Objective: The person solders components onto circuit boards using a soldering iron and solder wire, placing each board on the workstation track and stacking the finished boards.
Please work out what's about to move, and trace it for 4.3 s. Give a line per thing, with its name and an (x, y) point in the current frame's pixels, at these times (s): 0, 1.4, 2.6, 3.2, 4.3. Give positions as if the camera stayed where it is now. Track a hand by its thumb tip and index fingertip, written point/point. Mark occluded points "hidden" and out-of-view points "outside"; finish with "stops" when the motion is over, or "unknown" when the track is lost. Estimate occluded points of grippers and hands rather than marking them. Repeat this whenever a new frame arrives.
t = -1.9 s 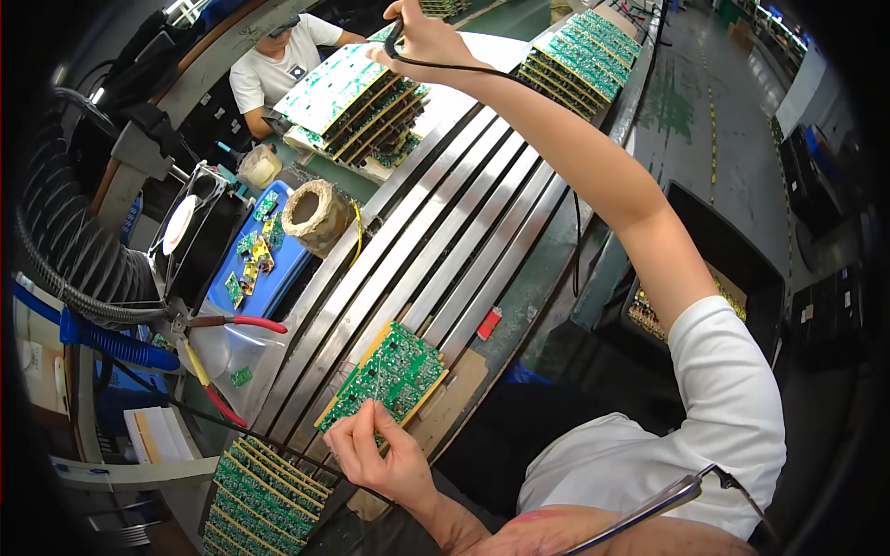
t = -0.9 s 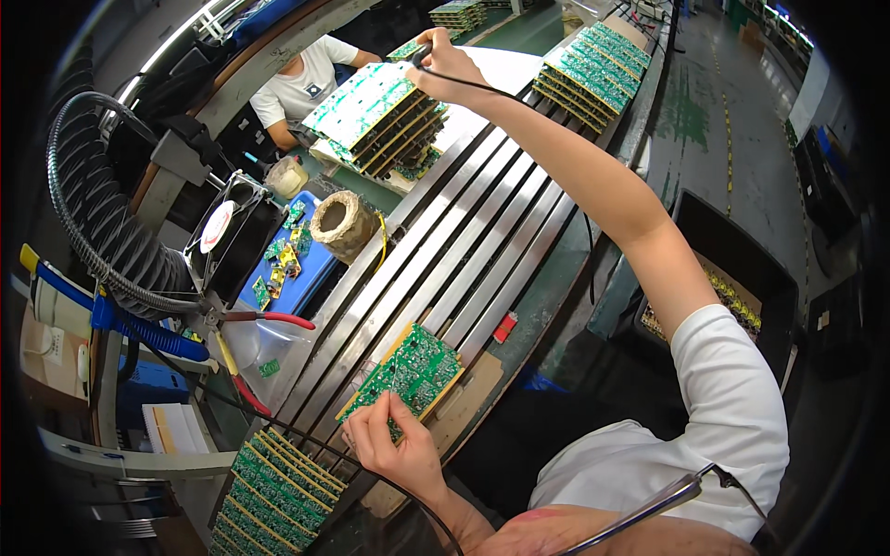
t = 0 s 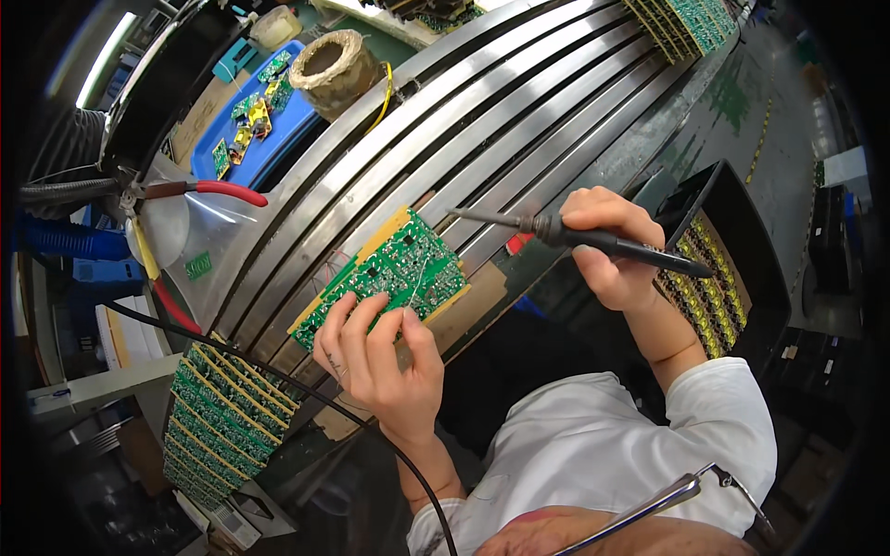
black soldering iron: (577, 236) (554, 306) (506, 302) (473, 310) (451, 338)
thin solder wire: (417, 288) (412, 351) (355, 342) (376, 356) (353, 356)
green circuit board panel: (381, 282) (379, 293) (375, 294) (364, 307) (342, 329)
left hand: (403, 319)/(403, 319) (402, 366)/(401, 371) (355, 358)/(351, 360) (374, 379)/(371, 386) (353, 378)/(349, 381)
right hand: (573, 248)/(558, 209) (551, 323)/(528, 301) (509, 320)/(484, 296) (486, 332)/(453, 304) (456, 364)/(428, 333)

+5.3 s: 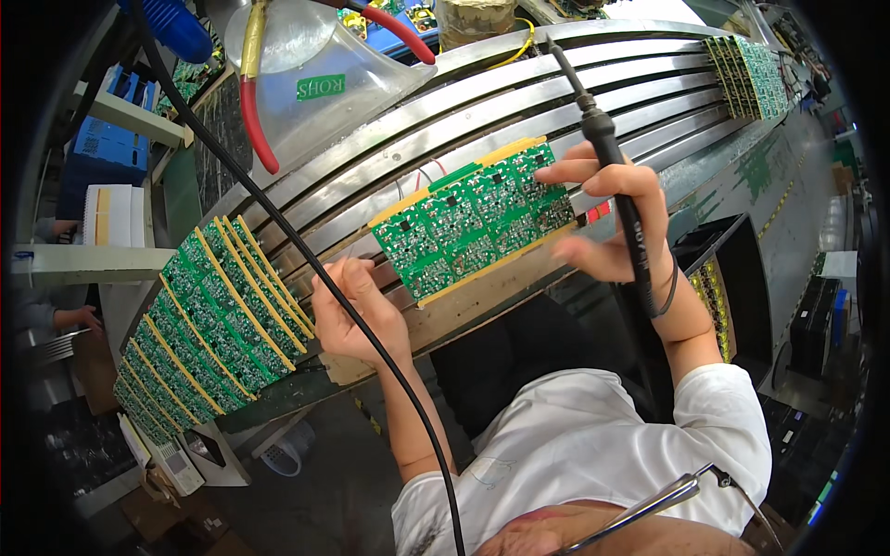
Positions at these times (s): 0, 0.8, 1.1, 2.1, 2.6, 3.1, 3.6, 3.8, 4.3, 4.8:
black soldering iron: (606, 150) (510, 153) (516, 139) outside (705, 51) (636, 223) (635, 235) (638, 240) (623, 257) (612, 239)
thin solder wire: (362, 259) (362, 264) (362, 259) (326, 236) (364, 236) (503, 221) (511, 207) (509, 231) (477, 267) (477, 229)
green circuit board panel: (473, 222) (472, 222) (474, 220) outside outside hidden hidden hidden hidden hidden
left hand: (353, 261)/(354, 259) (347, 268)/(345, 264) (342, 266)/(340, 260) (323, 259)/(328, 259) (371, 271)/(375, 273) (485, 248)/(489, 246) (492, 232)/(495, 228) (487, 254)/(488, 254) (463, 280)/(462, 284) (458, 254)/(458, 254)
right hand: (543, 254)/(581, 189) (529, 260)/(513, 203) (535, 245)/(523, 188) outside (656, 31)/(688, 21) (629, 238)/(625, 195) (629, 253)/(621, 221) (632, 261)/(623, 229) (622, 278)/(610, 246) (611, 261)/(598, 225)

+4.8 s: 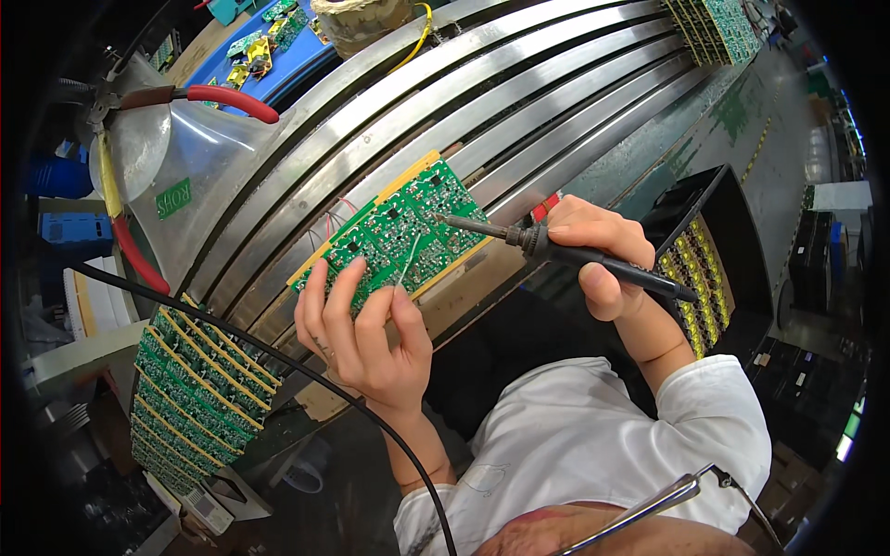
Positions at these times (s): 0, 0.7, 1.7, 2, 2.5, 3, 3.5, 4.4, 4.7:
black soldering iron: (563, 250) (520, 278) (483, 309) (488, 324) (482, 337) (496, 313) (553, 256) (484, 133) (438, 155)
thin solder wire: (409, 261) (374, 302) (364, 348) (364, 347) (364, 342) (354, 321) (355, 314) (295, 284) (291, 287)
green circuit board panel: (391, 236) (389, 247) (386, 254) stops
left hand: (394, 293)/(391, 295) (364, 328)/(362, 333) (357, 360)/(357, 368) (358, 354)/(358, 362) (360, 354)/(361, 361) (346, 344)/(343, 349) (346, 333)/(345, 336) (293, 310)/(295, 309) (287, 313)/(292, 312)
right hand: (566, 275)/(544, 238) (520, 302)/(493, 270) (491, 334)/(461, 308) (485, 340)/(461, 323) (485, 358)/(464, 339) (500, 339)/(476, 317) (556, 287)/(528, 242) (455, 229)/(451, 170) (463, 261)/(448, 205)

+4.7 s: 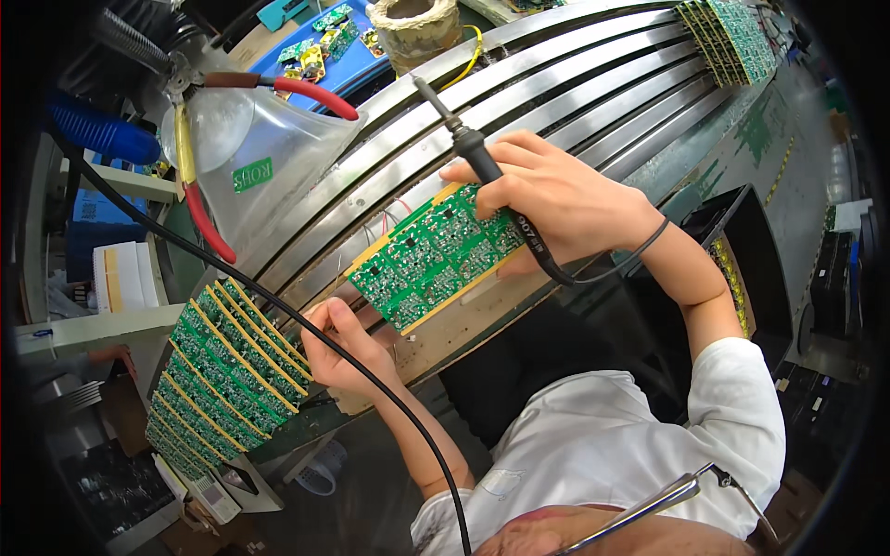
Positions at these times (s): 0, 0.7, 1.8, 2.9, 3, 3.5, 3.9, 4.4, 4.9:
black soldering iron: (485, 167) (509, 161) outside outside outside (464, 201) (433, 259) (432, 283) (403, 302)
thin solder wire: (338, 281) (321, 281) (258, 259) (326, 280) (331, 279) (344, 254) (337, 239) (346, 281) (332, 289)
green circuit board panel: (438, 254) (448, 249) outside outside outside hidden hidden hidden hidden
left hand: (332, 304)/(337, 305) (320, 300)/(323, 300) (253, 275)/(263, 278) (320, 297)/(319, 299) (326, 296)/(325, 297) (338, 272)/(334, 272) (332, 258)/(327, 258) (337, 294)/(333, 294) (329, 303)/(324, 302)
right hand: (503, 265)/(494, 211) (505, 261)/(515, 210) outside outside outside (460, 217)/(456, 172) (429, 269)/(412, 244) (427, 296)/(413, 273) (398, 312)/(384, 290)

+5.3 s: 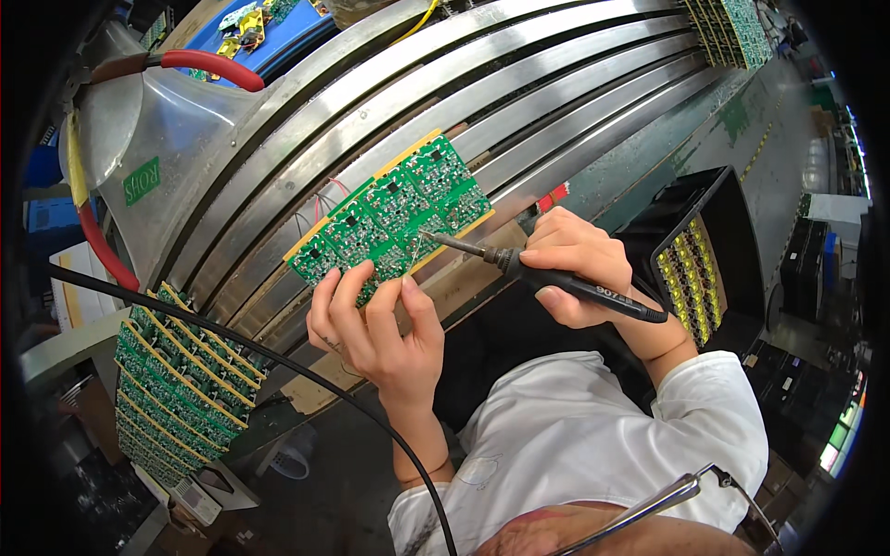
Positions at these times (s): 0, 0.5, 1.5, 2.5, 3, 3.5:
black soldering iron: (545, 274) (545, 277) (560, 264) (552, 287) (569, 235) (548, 242)
thin solder wire: (412, 261) (401, 275) (389, 276) (399, 285) (403, 228) (339, 274)
left hand: (403, 284)/(400, 284) (388, 301)/(386, 299) (378, 308)/(378, 302) (387, 314)/(388, 313) (389, 264)/(394, 259) (331, 295)/(333, 294)
right hand: (531, 288)/(520, 261) (533, 293)/(519, 263) (553, 284)/(541, 252) (544, 303)/(530, 281) (563, 255)/(547, 224) (540, 265)/(521, 234)

